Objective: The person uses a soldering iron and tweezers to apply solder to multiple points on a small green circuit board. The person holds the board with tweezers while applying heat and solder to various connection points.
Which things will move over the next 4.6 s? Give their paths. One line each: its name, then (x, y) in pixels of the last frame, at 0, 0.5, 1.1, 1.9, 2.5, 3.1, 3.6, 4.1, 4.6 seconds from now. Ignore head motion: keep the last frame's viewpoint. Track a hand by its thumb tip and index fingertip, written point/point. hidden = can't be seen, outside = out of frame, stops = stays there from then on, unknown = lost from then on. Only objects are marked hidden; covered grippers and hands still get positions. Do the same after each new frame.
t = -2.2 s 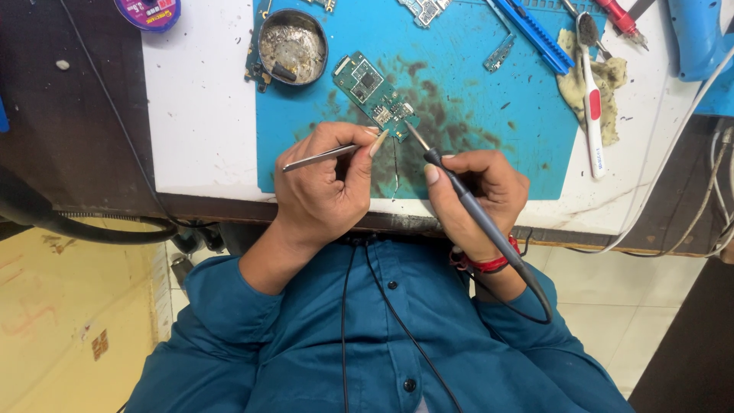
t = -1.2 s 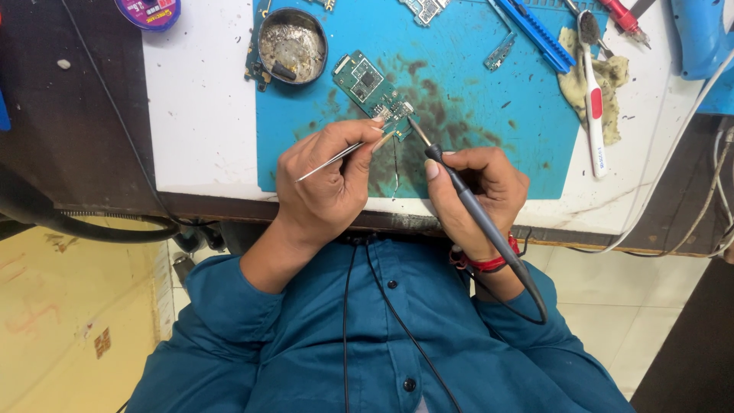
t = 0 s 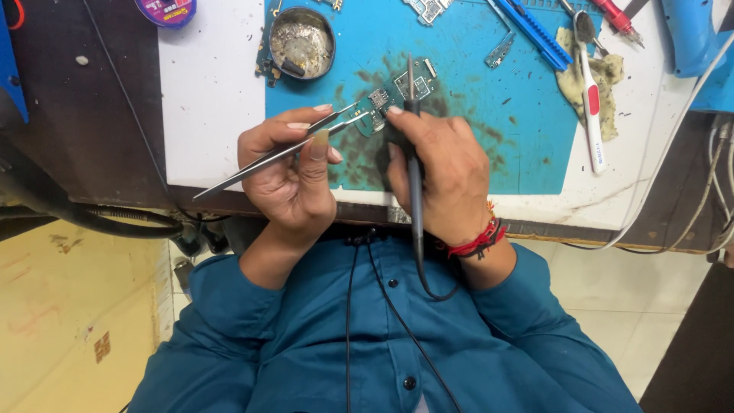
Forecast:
grey soldering iron: (414, 166) (449, 193) (441, 213) (440, 213) (471, 225) (502, 231) (507, 235) (485, 207) (481, 185)
metal tweezers: (282, 154) (294, 149) (310, 154) (311, 156) (311, 155) (313, 150) (314, 152) (317, 153) (352, 104)
left hand: (322, 140)/(296, 129) (340, 137)/(327, 127) (349, 135)/(340, 130) (349, 135)/(341, 131) (351, 136)/(339, 134) (351, 135)/(339, 132) (351, 135)/(340, 131) (355, 137)/(340, 129) (349, 127)/(334, 94)
right hand: (394, 147)/(393, 108) (418, 162)/(435, 141) (402, 177)/(419, 169) (400, 176)/(415, 168) (435, 182)/(445, 176) (445, 178)/(453, 180) (439, 184)/(447, 189) (434, 163)/(454, 151) (448, 157)/(470, 132)

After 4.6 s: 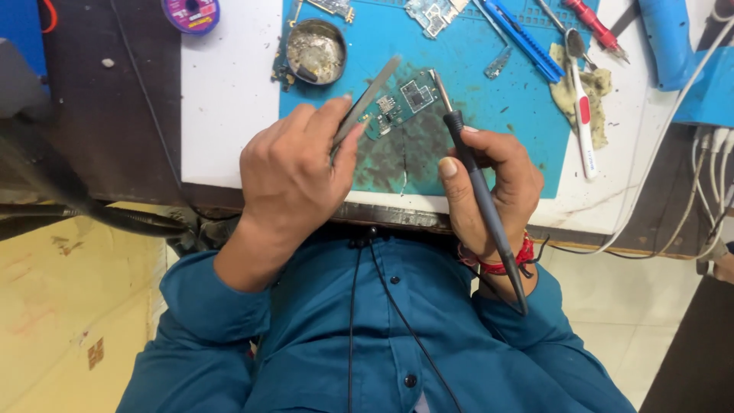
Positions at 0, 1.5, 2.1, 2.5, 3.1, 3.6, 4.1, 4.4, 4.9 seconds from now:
grey soldering iron: (478, 184) (481, 183) (487, 185) (484, 181) (485, 193) (486, 196) (478, 198) stops
metal tweezers: (357, 109) (321, 95) stops
left hand: (354, 128)/(342, 97) (399, 276)/(408, 246) (445, 283)/(460, 242) (434, 251)/(441, 233) (340, 270)/(345, 243) (351, 256)/(343, 254) (346, 250)/(354, 231) (352, 254)/(354, 235) (353, 238)/(370, 234)
right hand: (446, 158)/(468, 134) (443, 156)/(460, 129) (460, 158)/(462, 130) (459, 158)/(459, 126) (456, 158)/(458, 143) (453, 160)/(464, 149) (446, 164)/(458, 155) (443, 163)/(459, 156) (439, 164)/(453, 158)

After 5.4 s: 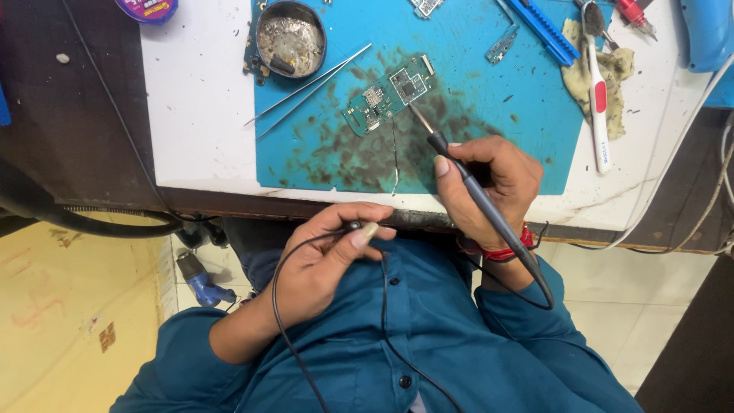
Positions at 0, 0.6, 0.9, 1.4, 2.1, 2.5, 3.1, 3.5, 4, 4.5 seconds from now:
grey soldering iron: (476, 194) (476, 195) (477, 195) (473, 198) (459, 202) (457, 204) (456, 202) (456, 201) (452, 206) (452, 208)
left hand: (361, 234)/(379, 211) (365, 244)/(381, 215) (367, 264)/(388, 216) (335, 251)/(360, 227) (379, 146)/(375, 136) (379, 141)/(374, 134) stops
right hand: (442, 157)/(457, 151) (440, 159)/(455, 152) (441, 158)/(456, 150) (439, 164)/(449, 150) (420, 169)/(435, 162) (417, 168)/(433, 162) (416, 168)/(433, 160) (419, 167)/(436, 159) (416, 172)/(431, 162) (416, 174)/(431, 167)

